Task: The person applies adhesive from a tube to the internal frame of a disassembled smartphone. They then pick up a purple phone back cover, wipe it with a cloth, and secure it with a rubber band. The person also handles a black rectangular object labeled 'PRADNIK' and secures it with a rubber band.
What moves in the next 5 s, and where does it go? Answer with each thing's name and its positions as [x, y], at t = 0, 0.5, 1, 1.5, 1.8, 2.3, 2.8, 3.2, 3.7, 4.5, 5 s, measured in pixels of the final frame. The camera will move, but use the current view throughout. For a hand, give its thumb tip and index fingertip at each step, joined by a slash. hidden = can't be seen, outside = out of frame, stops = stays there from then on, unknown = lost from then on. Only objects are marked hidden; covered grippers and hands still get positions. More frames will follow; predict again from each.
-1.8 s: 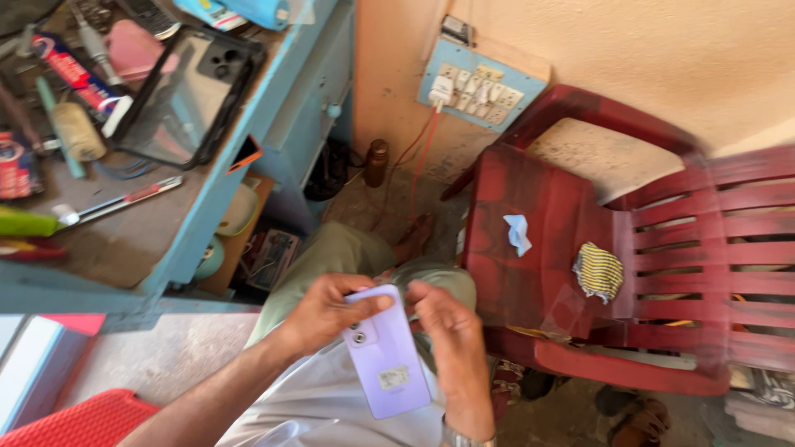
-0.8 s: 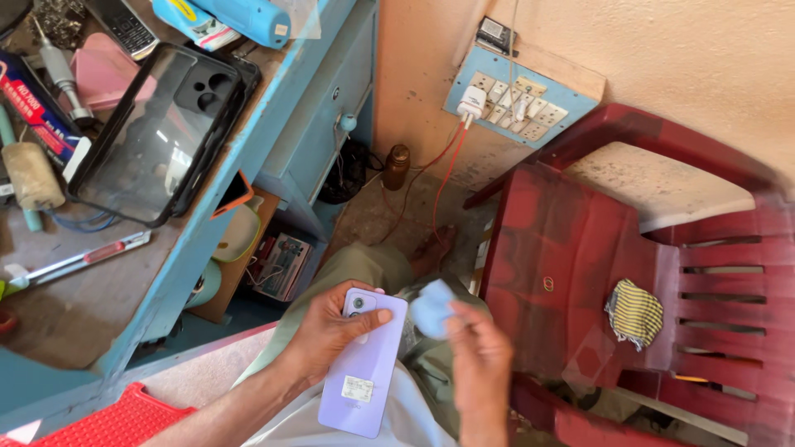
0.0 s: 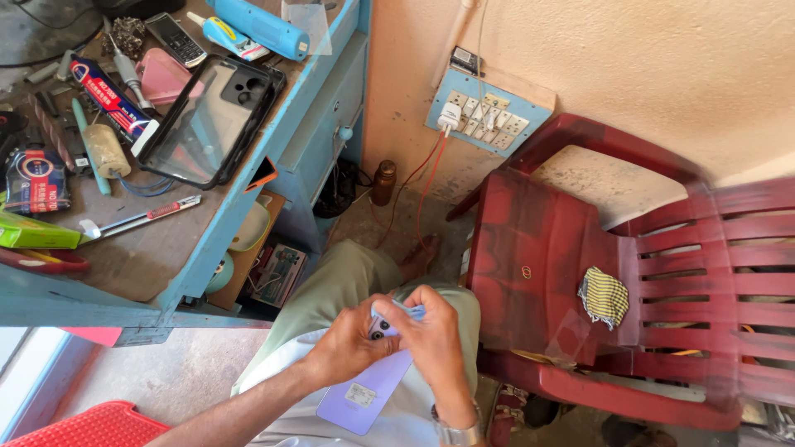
purple smartphone with black printed front: [368, 370] [368, 363] [369, 354] [366, 287] [375, 285] [376, 281] [381, 319] [368, 335] [367, 330] [435, 311] [425, 309]
small light blue cloth: [404, 312] [412, 318] [420, 316] [408, 352] [407, 345] [398, 335] [454, 286] [390, 278] [516, 288] [515, 299] [515, 299]
left hand: [404, 341]/[397, 312] [400, 329]/[398, 296] [398, 316]/[395, 276] [376, 240]/[363, 211] [383, 237]/[371, 214] [376, 233]/[359, 211] [408, 287]/[379, 221] [391, 301]/[376, 227] [394, 295]/[378, 243] [431, 254]/[434, 238] [427, 271]/[439, 259]
right hand: [389, 308]/[408, 316] [429, 324]/[428, 314] [430, 320]/[431, 307] [406, 355]/[397, 349] [402, 344]/[399, 339] [383, 349]/[388, 334] [450, 306]/[454, 291] [402, 299]/[388, 268] [512, 298]/[519, 285] [445, 331]/[426, 322] [455, 342]/[443, 328]

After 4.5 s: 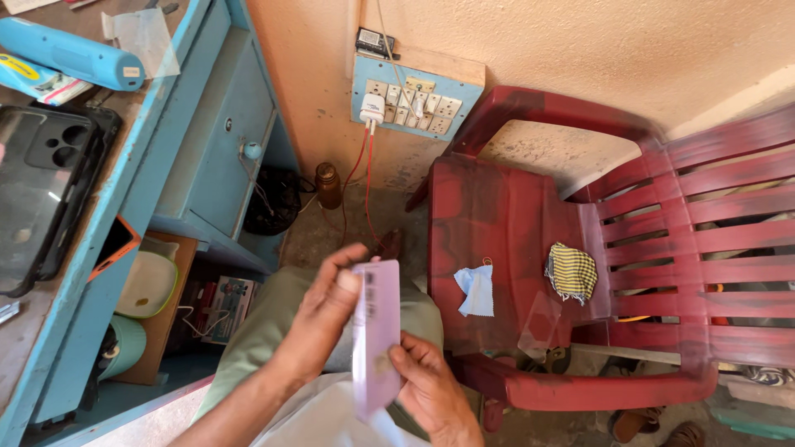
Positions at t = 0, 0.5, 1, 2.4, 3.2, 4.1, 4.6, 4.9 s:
purple smartphone with black printed front: [376, 335] [364, 336] [339, 328] [328, 362] [308, 396] [327, 379] [312, 356] [306, 356]
yellow rubber band: [487, 262] [487, 262] [491, 260] [355, 340] [436, 372] [341, 398] [326, 367] [323, 361]
left hand: [354, 277]/[363, 251] [358, 292]/[375, 273] [338, 287]/[352, 273] [347, 331]/[351, 323] [328, 366]/[327, 320] [327, 376]/[317, 343] [304, 339]/[295, 307] [292, 333]/[287, 303]
right hand: [393, 353]/[373, 343] [406, 363]/[394, 346] [493, 262]/[494, 259] [372, 355]/[365, 353] [444, 381]/[430, 331] [317, 418]/[324, 370] [354, 393]/[339, 379] [356, 413]/[342, 383]

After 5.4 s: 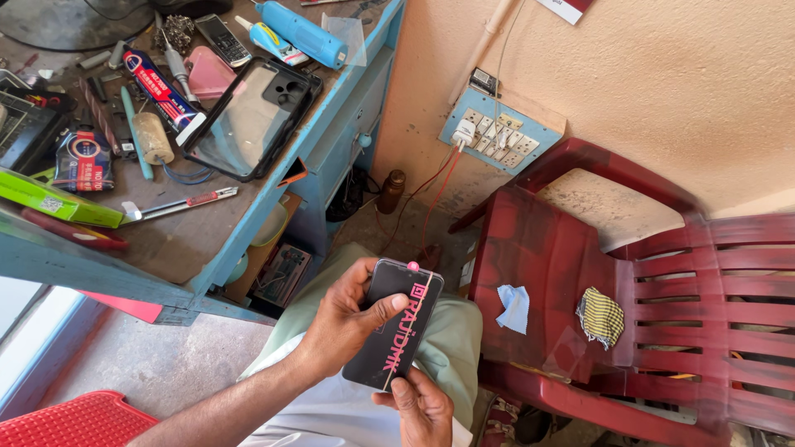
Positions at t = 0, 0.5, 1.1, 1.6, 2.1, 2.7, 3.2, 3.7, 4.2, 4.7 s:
purple smartphone with black printed front: [393, 327] [392, 332] [384, 337] [384, 333] [383, 333] [372, 346] [375, 348] [372, 348] [377, 326] [383, 327]
yellow rubber band: [409, 330] [408, 334] [401, 338] [404, 333] [404, 333] [391, 348] [389, 348] [388, 349] [392, 326] [396, 325]
left hand: [402, 299]/[399, 278] [402, 297]/[401, 276] [395, 290]/[399, 272] [394, 289]/[396, 270] [394, 290]/[394, 272] [393, 306]/[402, 291] [385, 314]/[396, 300] [391, 313]/[397, 299] [367, 260]/[375, 254] [361, 262]/[371, 259]
right hand: [399, 381]/[390, 360] [399, 387]/[392, 368] [396, 393]/[389, 371] [392, 395]/[387, 375] [393, 395]/[386, 376] [389, 404]/[381, 385] [396, 404]/[398, 386] [392, 405]/[389, 386] [406, 392]/[397, 377] [421, 383]/[409, 377]

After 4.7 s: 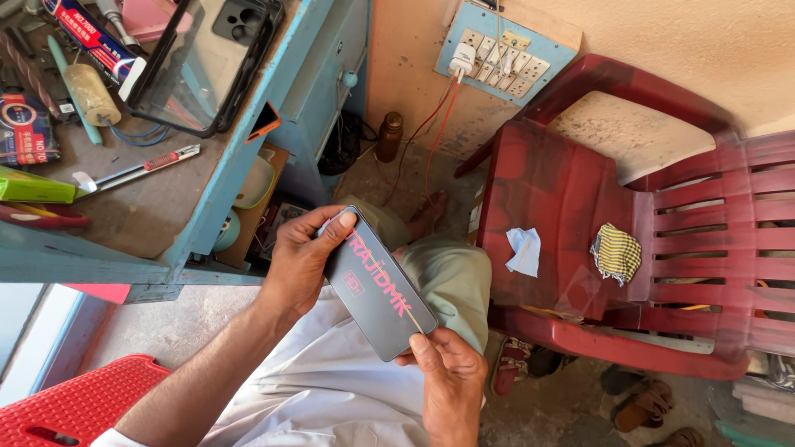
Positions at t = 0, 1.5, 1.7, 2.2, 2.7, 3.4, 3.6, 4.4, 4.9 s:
purple smartphone with black printed front: [376, 284] [393, 301] [391, 304] [389, 302] [391, 320] [395, 321] [390, 344] [407, 314] [410, 313]
yellow rubber band: [390, 281] [405, 296] [405, 297] [400, 294] [401, 309] [402, 311] [394, 328] [419, 296] [424, 300]
left hand: [347, 218]/[359, 214] [382, 291]/[382, 252] [383, 286]/[381, 249] [360, 266]/[369, 242] [363, 280]/[374, 261] [363, 285]/[373, 275] [367, 329]/[386, 310] [390, 304]/[401, 286] [395, 323]/[401, 286]
right hand: [419, 337]/[407, 332] [430, 333]/[421, 321] [429, 337]/[421, 324] [444, 346]/[438, 328] [450, 355]/[448, 342] [452, 342]/[442, 337] [448, 337]/[441, 342] [410, 342]/[397, 326] [414, 337]/[401, 323]

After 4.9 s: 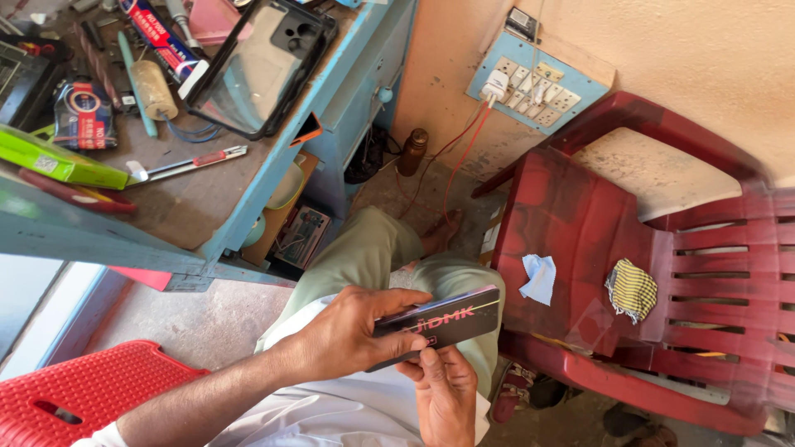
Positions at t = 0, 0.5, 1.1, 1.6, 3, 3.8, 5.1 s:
purple smartphone with black printed front: [430, 328] [434, 328] [431, 334] [435, 305] hidden [446, 260] [449, 286]
yellow rubber band: [445, 315] [450, 315] [449, 320] [452, 302] hidden [458, 224] [464, 248]
left hand: [418, 337]/[426, 300] [418, 327]/[427, 308] [413, 326]/[425, 306] [410, 327]/[411, 316] [359, 243]/[366, 235] [450, 263]/[458, 251] [456, 282]/[465, 278]
right hand: [430, 352]/[417, 336] [408, 363]/[401, 345] [414, 363]/[411, 340] [432, 283]/[427, 278] outside [478, 278]/[476, 280] [466, 290]/[472, 276]

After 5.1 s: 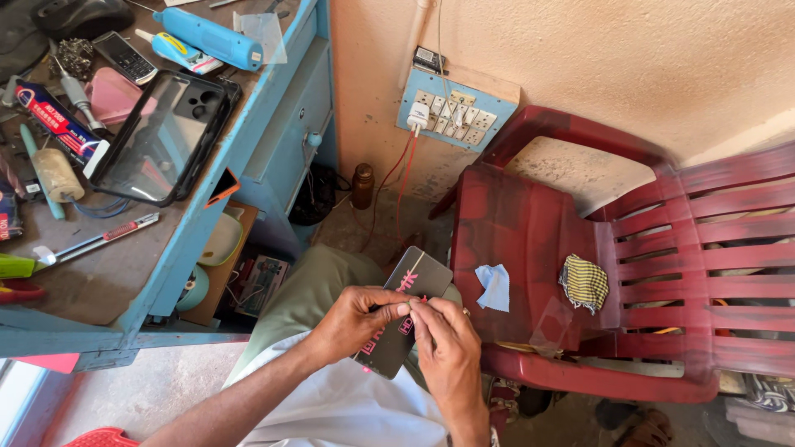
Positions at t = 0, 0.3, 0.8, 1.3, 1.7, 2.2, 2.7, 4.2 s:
purple smartphone with black printed front: [401, 312] [407, 315] [402, 311] [401, 303] [396, 305] [388, 315] [393, 331] [392, 278]
yellow rubber band: [411, 272] [417, 274] [406, 276] [407, 267] [402, 267] [391, 277] [399, 309] [382, 254]
pink rubber band: [419, 300] [426, 303] [419, 304] [412, 305] [411, 314] [416, 326] [440, 310] [402, 282]
left hand: [407, 308]/[417, 301] [412, 313]/[423, 306] [405, 313]/[415, 302] [409, 318]/[412, 300] [401, 311]/[404, 311] [392, 324]/[397, 314] [390, 346]/[389, 281] [391, 277]/[383, 236]
right hand: [415, 314]/[417, 299] [426, 312]/[431, 303] [517, 290]/[515, 287] [418, 314]/[430, 295] [423, 321]/[428, 306] [430, 328]/[414, 313] [426, 319]/[435, 304] [570, 291]/[564, 292]

